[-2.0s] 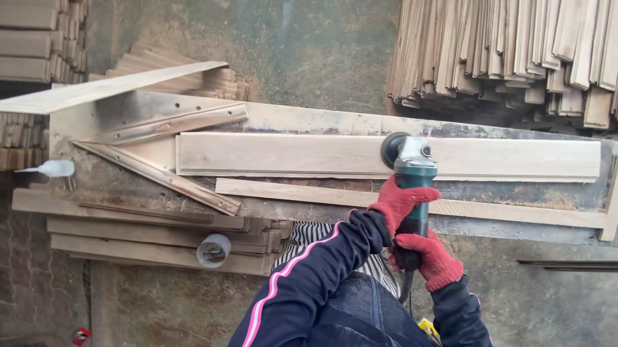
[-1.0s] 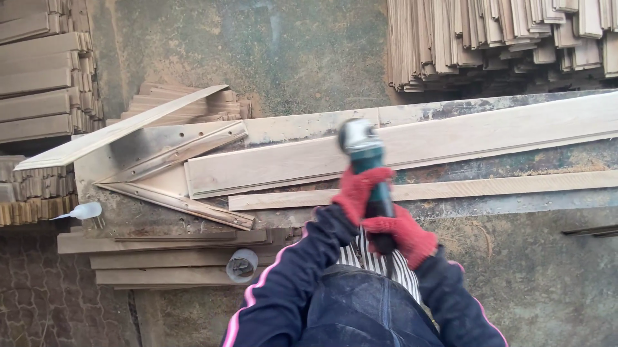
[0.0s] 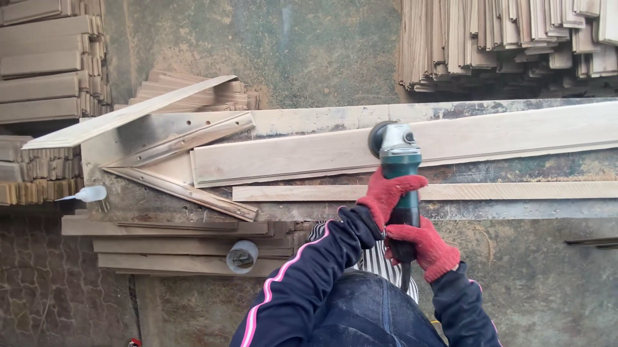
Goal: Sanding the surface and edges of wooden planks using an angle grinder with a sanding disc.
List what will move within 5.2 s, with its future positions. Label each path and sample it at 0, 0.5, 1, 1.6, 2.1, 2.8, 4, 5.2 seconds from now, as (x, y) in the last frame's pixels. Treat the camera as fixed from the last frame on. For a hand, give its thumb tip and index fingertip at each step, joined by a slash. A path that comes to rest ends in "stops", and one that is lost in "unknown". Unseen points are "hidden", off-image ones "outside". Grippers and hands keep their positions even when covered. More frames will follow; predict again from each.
teal angle grinder: (400, 185) (299, 186) (417, 177) (304, 186) (447, 176) (359, 184) (426, 189) (548, 241)
left hand: (420, 181)/(403, 168) (312, 176)/(303, 173) (436, 171)/(422, 165) (316, 175)/(306, 177) (466, 174)/(452, 165) (377, 176)/(363, 172) (445, 191)/(429, 175) (564, 257)/(551, 233)
right hand: (383, 230)/(391, 226) (306, 233)/(313, 219) (397, 210)/(406, 207) (318, 225)/(326, 208) (439, 213)/(443, 207) (366, 231)/(371, 216) (403, 230)/(407, 221) (511, 260)/(514, 252)

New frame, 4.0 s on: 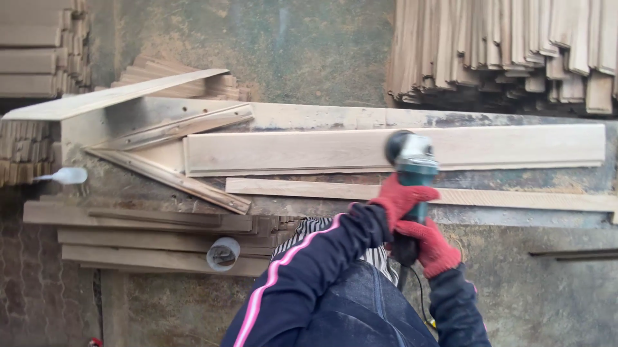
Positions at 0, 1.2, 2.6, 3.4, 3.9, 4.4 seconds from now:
teal angle grinder: (413, 190) (523, 247) (511, 229) (410, 202) (348, 200) (402, 207)
left hand: (431, 192)/(416, 178) (537, 263)/(525, 241) (538, 248)/(514, 227) (433, 208)/(418, 198) (374, 192)/(361, 189) (424, 212)/(409, 201)
right hand: (391, 228)/(394, 220) (489, 263)/(492, 256) (483, 268)/(485, 248) (391, 246)/(396, 227) (351, 247)/(353, 226) (385, 253)/(391, 235)

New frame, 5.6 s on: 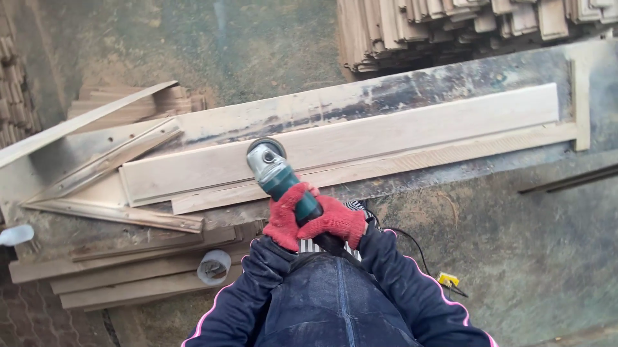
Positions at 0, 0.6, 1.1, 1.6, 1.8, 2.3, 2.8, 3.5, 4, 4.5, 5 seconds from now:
teal angle grinder: (288, 190) (480, 161) (382, 175) (296, 191) (360, 170) (541, 147) (460, 158) (381, 177) (529, 162) (461, 169) (286, 193)
left hand: (306, 178)/(303, 179) (501, 163)/(480, 155) (407, 170)/(391, 162) (308, 182)/(309, 183) (374, 164)/(369, 161) (570, 151)/(544, 142) (493, 154)/(467, 150) (402, 172)/(393, 172) (548, 165)/(525, 156) (490, 166)/(462, 161) (309, 181)/(301, 177)
right hand: (298, 237)/(300, 216) (467, 199)/(466, 188) (377, 218)/(380, 202) (306, 237)/(305, 211) (362, 214)/(358, 194) (523, 179)/(521, 171) (455, 198)/(455, 184) (383, 219)/(380, 202) (514, 197)/(512, 186) (458, 214)/(457, 197) (287, 237)/(292, 219)

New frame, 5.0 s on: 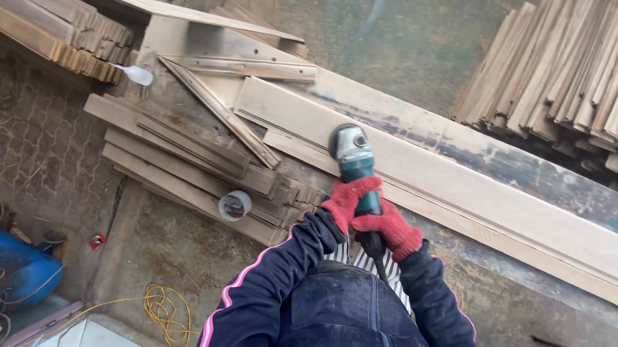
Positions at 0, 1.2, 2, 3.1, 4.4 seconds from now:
teal angle grinder: (359, 183) (576, 256) (613, 263) (575, 256) (357, 193)
left hand: (386, 182)/(373, 176) (601, 269)/(575, 248) outside/(607, 253) outside/(587, 251) (372, 184)/(365, 181)
right hand: (349, 223)/(357, 210) (556, 293)/(556, 276) (582, 283)/(583, 271) (559, 289)/(554, 272) (341, 233)/(350, 215)

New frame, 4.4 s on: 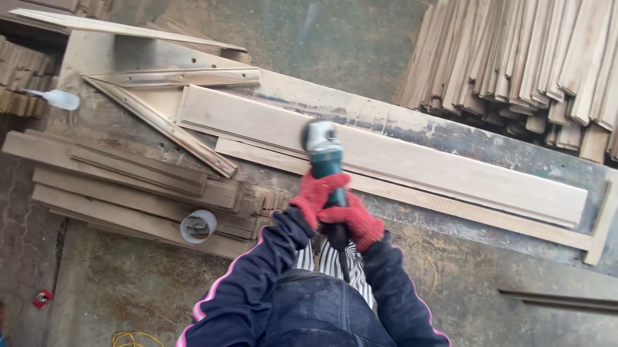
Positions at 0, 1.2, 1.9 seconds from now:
teal angle grinder: (328, 179) (349, 175) (157, 137)
left hand: (343, 172)/(336, 170) (363, 182)/(359, 170) (173, 126)/(177, 128)
right hand: (315, 217)/(323, 200) (346, 213)/(343, 199) (146, 174)/(168, 161)

